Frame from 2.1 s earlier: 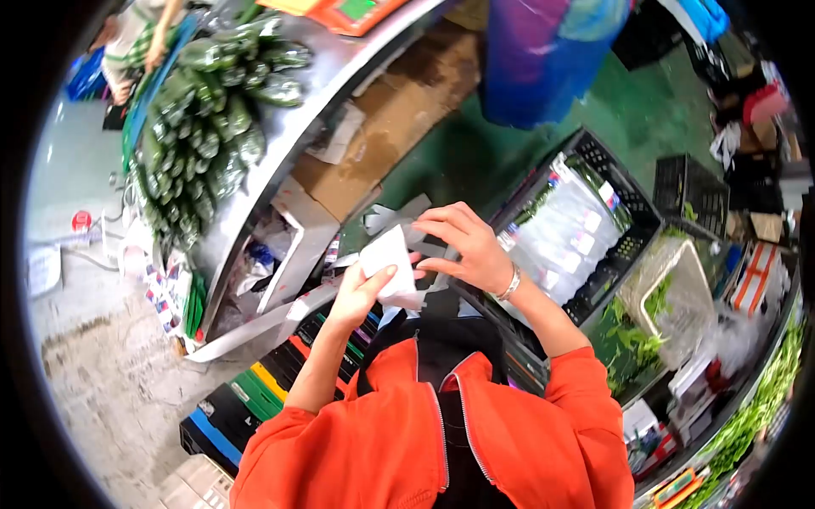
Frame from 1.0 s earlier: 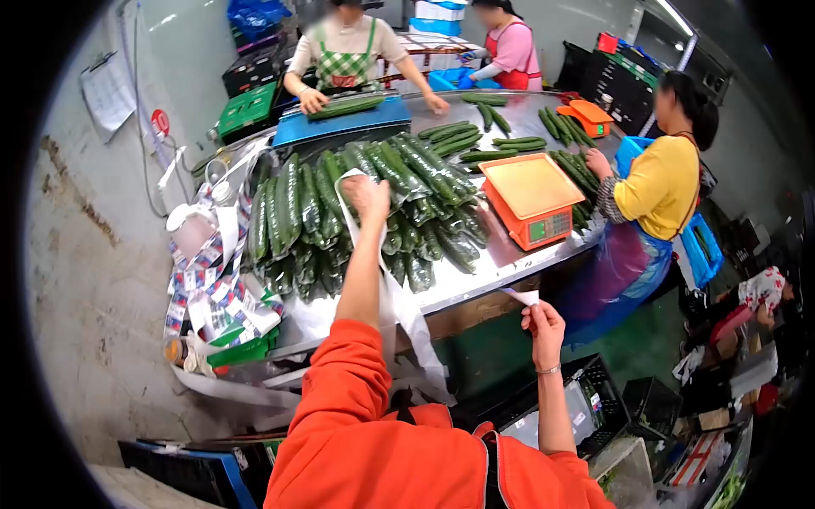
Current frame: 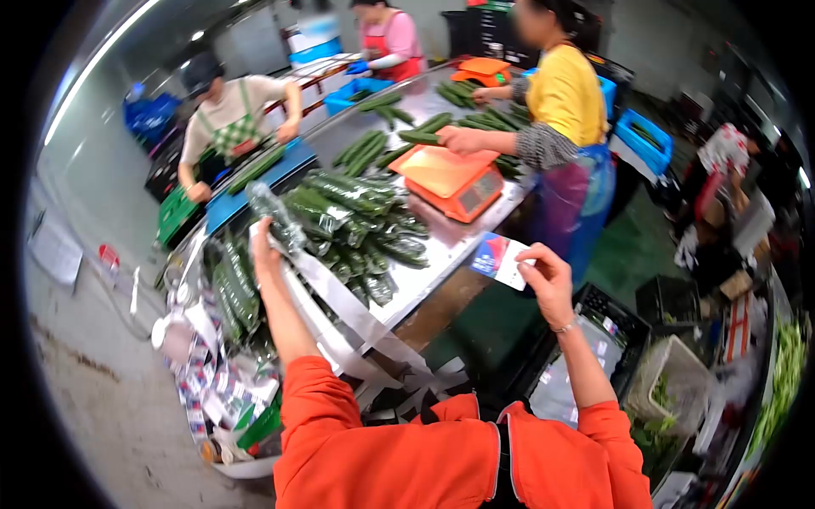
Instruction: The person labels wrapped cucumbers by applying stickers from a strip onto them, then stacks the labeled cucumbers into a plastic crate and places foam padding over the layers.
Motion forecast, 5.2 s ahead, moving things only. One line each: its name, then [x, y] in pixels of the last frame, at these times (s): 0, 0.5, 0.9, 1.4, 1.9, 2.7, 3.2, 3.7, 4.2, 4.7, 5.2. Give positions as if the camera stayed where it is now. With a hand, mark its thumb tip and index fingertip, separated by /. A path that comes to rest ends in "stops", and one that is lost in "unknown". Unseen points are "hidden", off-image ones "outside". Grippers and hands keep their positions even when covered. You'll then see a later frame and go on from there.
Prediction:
long white sticker backing strip: [318, 280] [425, 360] [478, 338] [495, 352] [503, 361] [501, 358] [508, 340] [559, 372] [500, 403] [497, 396] [486, 376]
plastic-wrapped cucumber pack: [276, 219] [419, 286] [516, 341] [536, 327] [535, 332] [529, 327] [553, 324] [597, 368] [599, 341] stops
blue, red and white sticker: [502, 260] [485, 254] [523, 280] [540, 310] [540, 323] [533, 323] [553, 328] [592, 374] [603, 344] stops
left hand: [268, 219]/[272, 215] [387, 283]/[427, 272] [503, 332]/[509, 319] [515, 318]/[521, 312] [505, 317]/[524, 319] [520, 324]/[517, 314] [532, 331]/[527, 319] [565, 358]/[559, 351] [494, 402]/[493, 408] [496, 384]/[491, 381] [490, 370]/[492, 361]
right hand: [520, 266]/[517, 261] [509, 259]/[505, 245] [540, 274]/[535, 259] [552, 330]/[546, 321] [550, 338]/[543, 333] [544, 342]/[538, 334] [564, 332]/[586, 311] [595, 372]/[590, 369] [604, 345]/[599, 340] [591, 325]/[583, 333] [494, 364]/[488, 350]

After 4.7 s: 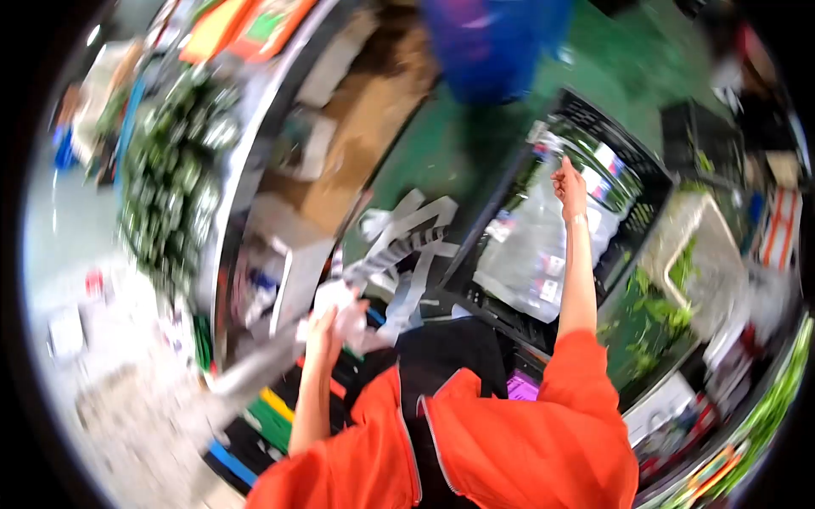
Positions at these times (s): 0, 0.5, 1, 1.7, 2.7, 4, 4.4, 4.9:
long white sticker backing strip: [341, 318] [249, 336] [187, 332] [193, 283] [165, 344] [276, 297] [398, 334] [397, 335]
plastic-wrapped cucumber pack: hidden [87, 273] [87, 273] [131, 247] [125, 322] [303, 289] [550, 279] [580, 213]
blue, red and white sticker: hidden hidden [159, 332] [102, 271] [93, 334] [305, 282] [547, 273] [578, 217]
left hand: [331, 305]/[342, 289] [250, 329]/[260, 309] [194, 341]/[195, 328] [134, 244]/[142, 256] [126, 314]/[150, 276] [295, 306]/[306, 272] [385, 308]/[404, 289] [381, 314]/[393, 306]
right hand: [562, 167]/[548, 179] [247, 324]/[229, 308] [165, 299]/[167, 292] [114, 245]/[115, 242] [95, 302]/[91, 289] [323, 278]/[377, 225] [545, 264]/[552, 253] [568, 215]/[566, 194]

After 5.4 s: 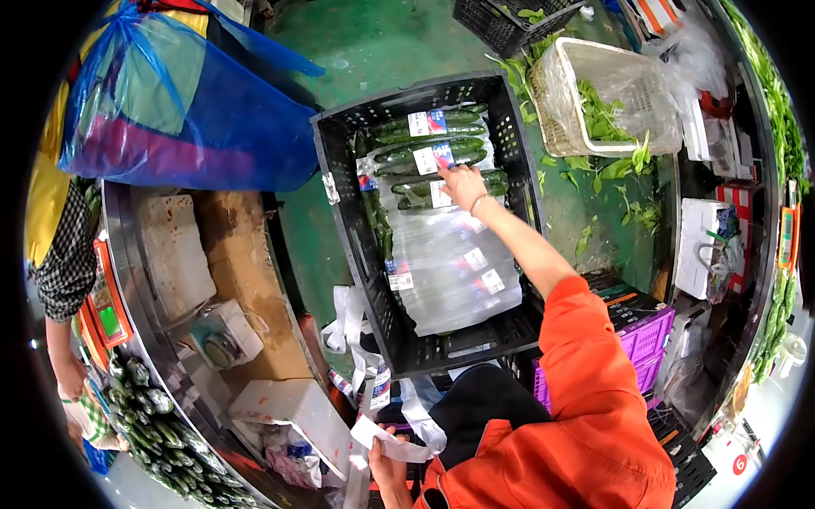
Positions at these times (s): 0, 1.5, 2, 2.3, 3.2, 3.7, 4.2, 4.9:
long white sticker backing strip: [392, 442] [332, 436] [270, 507] outside [241, 487] outside outside outside
plastic-wrapped cucumber pack: hidden hidden hidden outside [184, 500] outside outside outside
blue, red and white sticker: hidden hidden [250, 496] [207, 501] outside outside outside hidden
left hand: [371, 440]/[378, 426] [321, 438]/[327, 424] [278, 505]/[274, 493] outside [178, 488]/[185, 491] outside outside outside/[208, 503]
right hand: [440, 193]/[438, 176] [298, 297]/[282, 280] [261, 503]/[252, 505] [187, 495]/[190, 491] outside outside outside unknown

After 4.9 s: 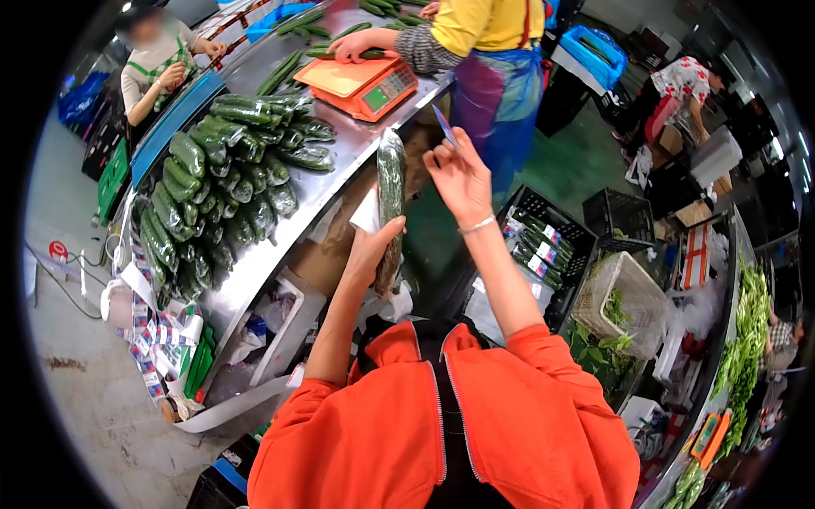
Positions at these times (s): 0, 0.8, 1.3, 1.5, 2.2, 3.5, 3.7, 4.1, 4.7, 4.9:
long white sticker backing strip: [368, 216] [396, 247] [397, 254] [398, 255] [382, 243] hidden hidden hidden hidden hidden
plastic-wrapped cucumber pack: [390, 210] [414, 252] [422, 266] [423, 268] [405, 238] [394, 243] [399, 247] [414, 256] [419, 251] [425, 252]
blue, red and white sticker: [444, 126] [432, 245] [433, 248] [434, 250] [498, 227] [438, 221] [423, 235] [426, 241] [425, 235] [434, 238]
left hand: [403, 221]/[393, 202] [377, 219]/[428, 225] [397, 238]/[439, 237] [409, 244]/[441, 242] [404, 232]/[401, 220] [375, 221]/[410, 221] [377, 217]/[415, 219] [386, 222]/[431, 229] [409, 233]/[437, 238] [412, 235]/[441, 243]
right hand: [461, 145]/[456, 132] [439, 220]/[423, 203] [437, 232]/[423, 214] [437, 235]/[425, 216] [504, 203]/[496, 180] [444, 198]/[435, 177] [430, 215]/[419, 192] [426, 226]/[415, 209] [431, 225]/[432, 194] [444, 218]/[480, 183]

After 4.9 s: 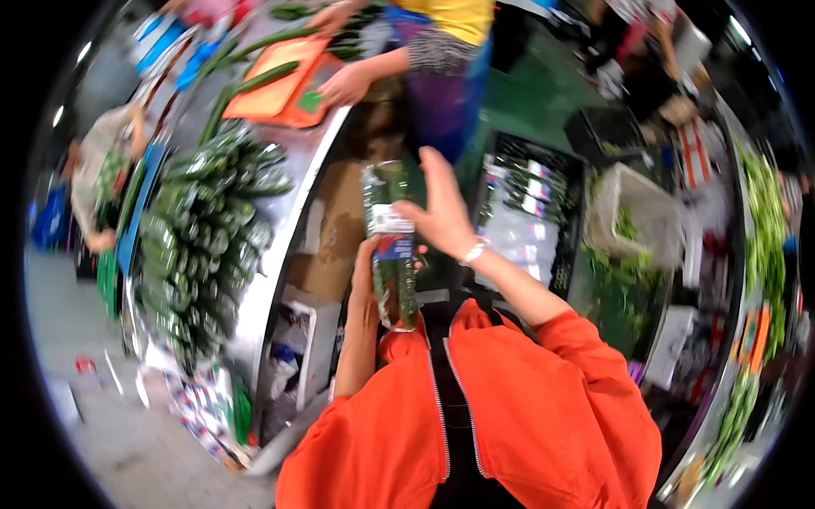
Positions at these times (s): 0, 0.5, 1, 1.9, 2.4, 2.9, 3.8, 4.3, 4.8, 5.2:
long white sticker backing strip: hidden hidden [437, 276] [434, 297] [412, 267] [319, 317] [250, 302] [221, 324] [299, 327] [316, 243]
plastic-wrapped cucumber pack: [391, 246] [450, 244] [533, 233] [527, 226] stops
plastic-wrapped cucumber pack: hidden hidden hidden hidden hidden [141, 301] [164, 253] [155, 273] [272, 252] [341, 240]
blue, red and white sticker: [392, 230] [454, 248] [534, 232] [525, 225] stops
blue, red and white sticker: hidden hidden hidden hidden hidden [307, 311] [290, 229] [267, 234] [240, 277] [327, 239]
left hand: [374, 232]/[408, 228] [428, 232]/[444, 233] [432, 264]/[429, 258] [430, 289]/[425, 286] [420, 272]/[421, 263] [324, 325]/[330, 306] [161, 247]/[162, 259] [148, 284]/[149, 282] [250, 265]/[264, 250] [287, 246]/[339, 224]
right hand: [398, 204]/[425, 154] [465, 236]/[457, 235] [537, 226]/[538, 221] [522, 236]/[525, 228] [421, 260]/[413, 245] [301, 286]/[300, 284] [308, 219]/[302, 220] [276, 226]/[270, 209] [240, 260]/[219, 252] [328, 221]/[300, 216]

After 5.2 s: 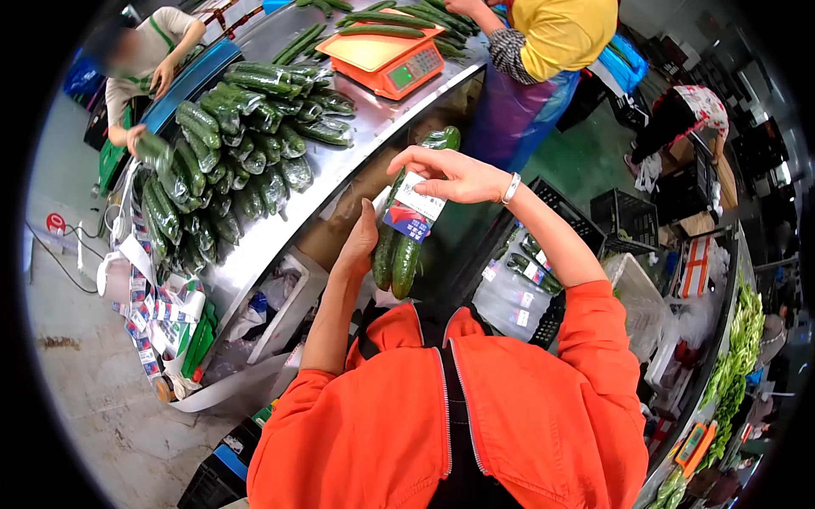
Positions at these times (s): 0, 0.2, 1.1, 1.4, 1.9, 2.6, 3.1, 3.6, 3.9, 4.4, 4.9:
long white sticker backing strip: [379, 206] [407, 207] [443, 235] [481, 266] [462, 303] [450, 321] [458, 317] [455, 256] [402, 287] [234, 274] [240, 247]
plastic-wrapped cucumber pack: [413, 214] [439, 224] [469, 242] [504, 285] [524, 300] [530, 291] [528, 287] [528, 287] hidden hidden hidden
plastic-wrapped cucumber pack: hidden hidden hidden hidden hidden hidden hidden hidden [203, 127] [203, 127] [153, 181]
blue, red and white sticker: [415, 206] [446, 211] [473, 235] [511, 284] [530, 298] [532, 288] [531, 286] [531, 286] hidden hidden hidden
blue, red and white sticker: hidden hidden hidden hidden hidden hidden hidden hidden hidden [357, 131] [337, 177]
left hand: [356, 196]/[403, 199] [394, 200]/[436, 206] [462, 239]/[464, 237] [486, 267]/[486, 264] [462, 292]/[460, 301] [448, 301]/[451, 312] [452, 296]/[451, 295] [457, 270]/[458, 254] [405, 288]/[419, 269] [185, 264]/[190, 253] [173, 171]/[151, 201]
right hand: [422, 191]/[395, 173] [452, 197]/[426, 178] [499, 221]/[521, 205] [518, 278]/[508, 274] [536, 294]/[531, 296] [525, 292]/[531, 284] [522, 295]/[542, 294] [482, 257]/[481, 231] [415, 264]/[410, 257] [387, 125]/[381, 131] [360, 176]/[351, 175]

